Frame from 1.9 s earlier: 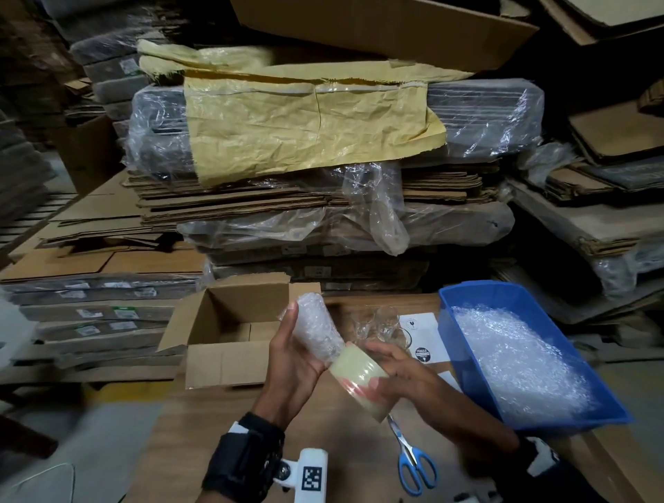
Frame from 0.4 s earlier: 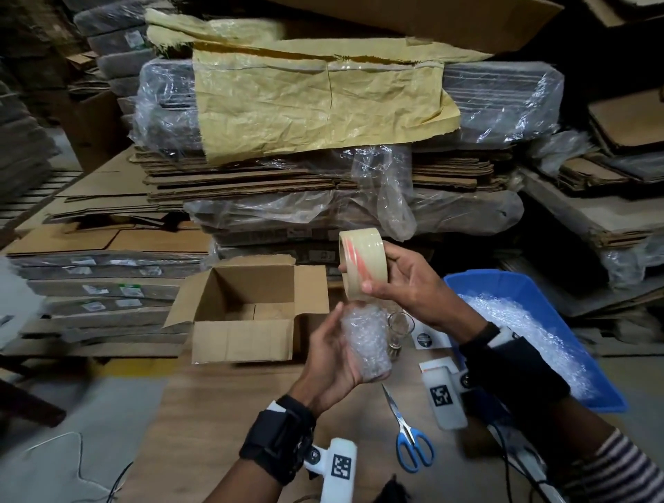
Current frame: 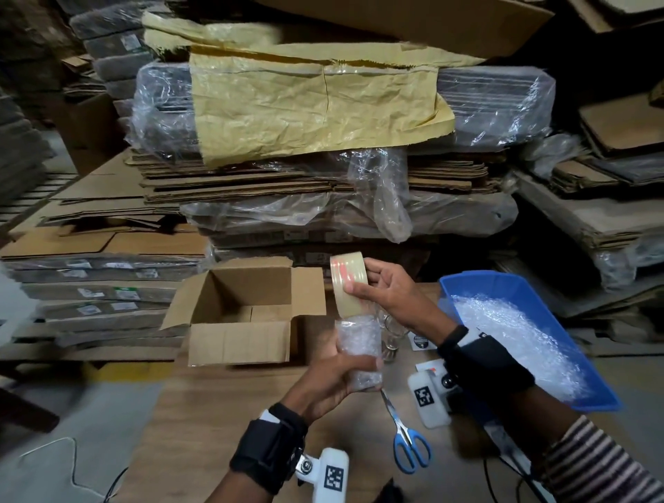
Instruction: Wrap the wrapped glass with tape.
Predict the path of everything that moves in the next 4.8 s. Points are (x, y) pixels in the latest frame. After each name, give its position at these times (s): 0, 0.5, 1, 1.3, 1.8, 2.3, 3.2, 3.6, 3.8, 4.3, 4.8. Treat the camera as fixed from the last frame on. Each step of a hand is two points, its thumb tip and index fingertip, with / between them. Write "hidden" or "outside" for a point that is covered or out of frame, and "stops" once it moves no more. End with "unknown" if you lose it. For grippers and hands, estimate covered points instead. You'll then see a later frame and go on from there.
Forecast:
bubble-wrapped glass: (360, 353) (359, 349) (355, 352) (353, 354) (345, 353) (345, 357) (346, 330) (323, 317) (311, 313) (315, 310) (326, 299)
roll of clear packing tape: (351, 284) (359, 296) (375, 301) (381, 309) (373, 293) (364, 290) (397, 293) (369, 299) (373, 331) (361, 373) (351, 364)
left hand: (381, 368)/(372, 330) (380, 391)/(375, 343) (378, 349)/(361, 327) (378, 371)/(359, 334) (355, 341)/(357, 337) (367, 369)/(370, 339) (341, 294)/(360, 298) (316, 288)/(334, 289) (306, 279)/(315, 291) (301, 283)/(301, 281) (306, 278)/(297, 278)
right hand: (346, 287)/(341, 267) (345, 352)/(356, 304) (387, 295)/(372, 304) (396, 312)/(408, 307) (384, 294)/(394, 277) (369, 276)/(378, 266) (386, 269)/(373, 260) (364, 308)/(379, 264) (367, 318)/(360, 290) (362, 365)/(334, 340) (337, 296)/(342, 258)

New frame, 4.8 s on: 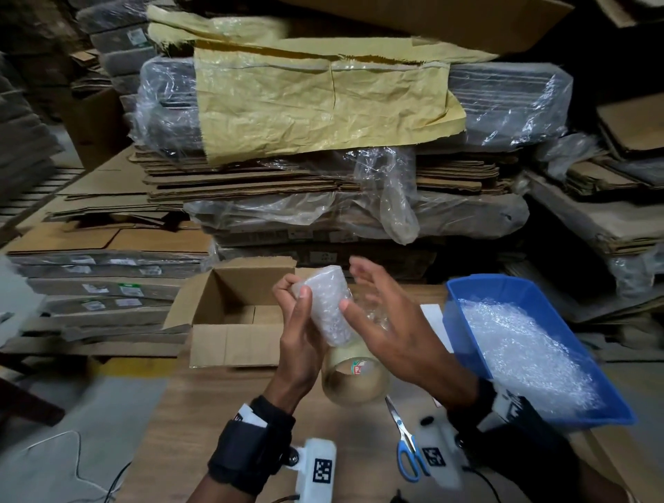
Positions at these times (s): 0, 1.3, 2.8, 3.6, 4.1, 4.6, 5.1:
bubble-wrapped glass: (330, 305) (340, 302) (315, 307) (329, 332) (337, 328) (348, 323) (341, 325)
roll of clear packing tape: (355, 373) (366, 356) (363, 361) (401, 323) (420, 263) (375, 267) (373, 294)
left hand: (309, 283)/(300, 283) (324, 286)/(338, 280) (311, 290)/(311, 282) (319, 314)/(320, 314) (324, 308)/(329, 308) (332, 303)/(341, 303) (323, 308)/(329, 316)
right hand: (342, 303)/(347, 263) (334, 337)/(355, 279) (349, 378)/(363, 320) (393, 334)/(406, 295) (395, 308)/(429, 218) (369, 275)/(371, 231) (371, 340)/(386, 288)

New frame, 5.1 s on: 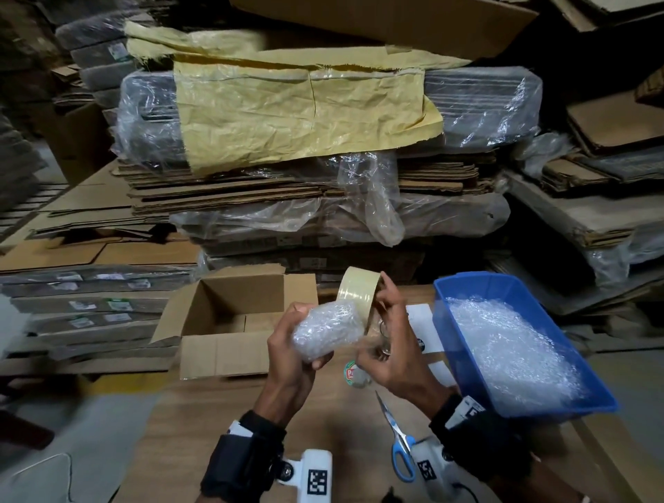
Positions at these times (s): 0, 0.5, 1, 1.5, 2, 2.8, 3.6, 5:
bubble-wrapped glass: (327, 329) (329, 349) (329, 359) (324, 359) (334, 388) (340, 383) (365, 363) (340, 368)
roll of clear packing tape: (358, 297) (361, 350) (359, 396) (357, 390) (364, 330) (357, 356) (366, 406) (373, 392)
left hand: (308, 312)/(315, 320) (311, 329)/(320, 336) (316, 343)/(316, 351) (321, 349)/(319, 348) (326, 371)/(327, 372) (326, 360)/(323, 358) (359, 389)/(352, 341) (335, 356)/(335, 360)
right hand: (357, 342)/(370, 290) (358, 368)/(348, 354) (367, 393)/(358, 402) (355, 385)/(356, 371) (360, 347)/(356, 332) (370, 346)/(384, 380) (375, 389)/(381, 313) (350, 371)/(373, 390)

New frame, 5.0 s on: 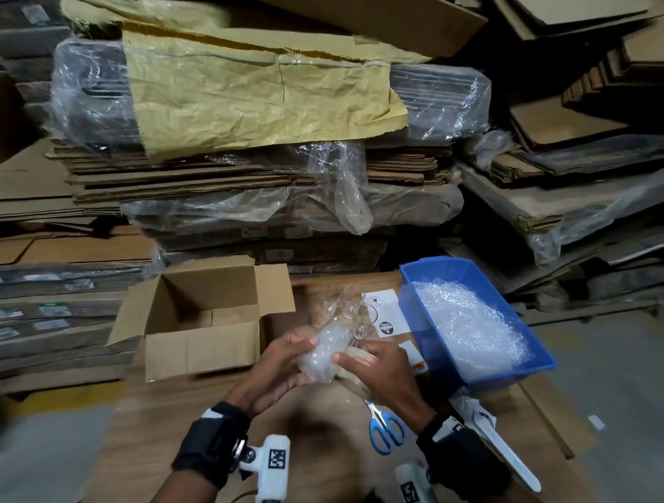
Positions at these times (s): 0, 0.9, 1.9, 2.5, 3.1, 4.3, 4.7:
bubble-wrapped glass: (325, 351) (323, 364) (327, 358) (326, 363) (325, 349) (304, 369) (319, 364)
roll of clear packing tape: (358, 370) (369, 373) (362, 395) (365, 404) (364, 378) (378, 355) (355, 300)
left hand: (319, 339)/(319, 344) (322, 347)/(335, 337) (324, 344)/(329, 326) (332, 377)/(325, 333) (319, 354)/(319, 327) (310, 403)/(304, 346) (319, 394)/(327, 335)
right hand: (335, 353)/(357, 369) (355, 381)/(358, 361) (353, 398)/(345, 378) (346, 403)/(350, 389) (373, 358)/(372, 367) (393, 379)/(387, 356) (363, 306)/(358, 288)

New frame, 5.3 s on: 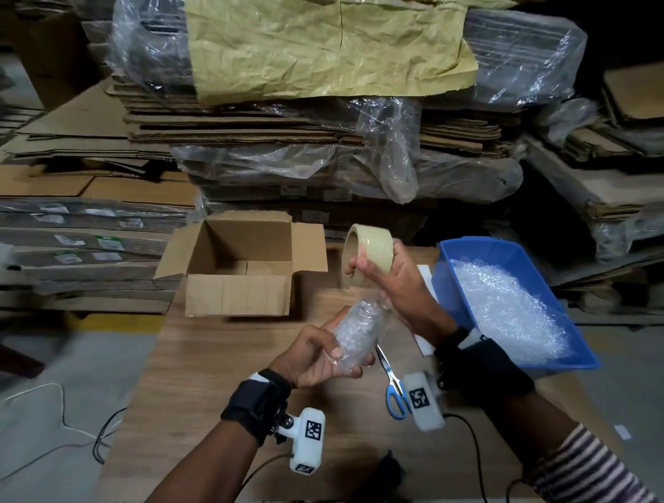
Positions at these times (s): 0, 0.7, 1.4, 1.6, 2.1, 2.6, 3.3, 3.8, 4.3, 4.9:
bubble-wrapped glass: (357, 334) (361, 329) (357, 330) (358, 328) (368, 326) (372, 314) (353, 308) (349, 290) (342, 279) (351, 272)
roll of clear packing tape: (367, 256) (371, 295) (391, 360) (390, 350) (405, 351) (394, 337) (398, 300) (404, 358) (366, 323) (373, 319)
left hand: (344, 356)/(376, 311) (360, 340)/(375, 329) (367, 305)/(371, 323) (369, 322)/(372, 328) (370, 327)/(363, 307) (381, 325)/(384, 276) (354, 299)/(346, 280) (349, 278)/(333, 264) (342, 272)/(322, 255) (357, 269)/(337, 242)
right hand: (357, 262)/(365, 246) (386, 277)/(384, 284) (364, 340)/(359, 311) (366, 336)/(356, 309) (363, 335)/(360, 297) (390, 342)/(383, 280) (407, 299)/(396, 271) (391, 343)/(384, 311) (367, 319)/(373, 301) (341, 295)/(364, 238)

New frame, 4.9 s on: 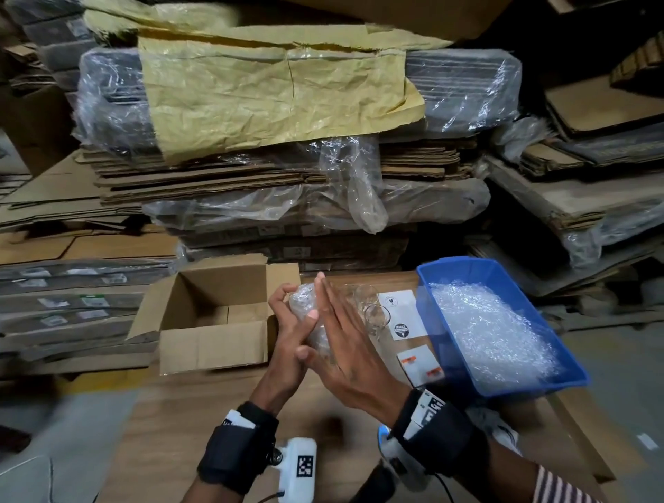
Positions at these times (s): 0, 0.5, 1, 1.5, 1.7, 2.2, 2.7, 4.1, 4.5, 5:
bubble-wrapped glass: (311, 317) (321, 326) (325, 367) (328, 419) (319, 429) (297, 427) (287, 418) (281, 420) (290, 416) (289, 420)
roll of clear packing tape: (343, 362) (349, 358) (379, 338) (358, 380) (354, 376) (345, 380) (331, 397) (318, 419) (319, 414) (319, 428)
left hand: (318, 313)/(297, 286) (320, 326)/(304, 298) (324, 325)/(328, 349) (344, 374)/(343, 408) (335, 398)/(329, 410) (299, 413)/(298, 424) (291, 398)/(272, 420) (290, 412)/(284, 420) (298, 408)/(291, 419) (297, 405)/(295, 423)
right hand: (298, 345)/(321, 281) (320, 362)/(337, 309) (358, 377)/(332, 322) (377, 393)/(354, 345) (362, 372)/(370, 349) (336, 398)/(360, 366) (323, 402)/(343, 386) (302, 430)/(309, 414) (308, 423)/(311, 413) (315, 451)/(313, 413)

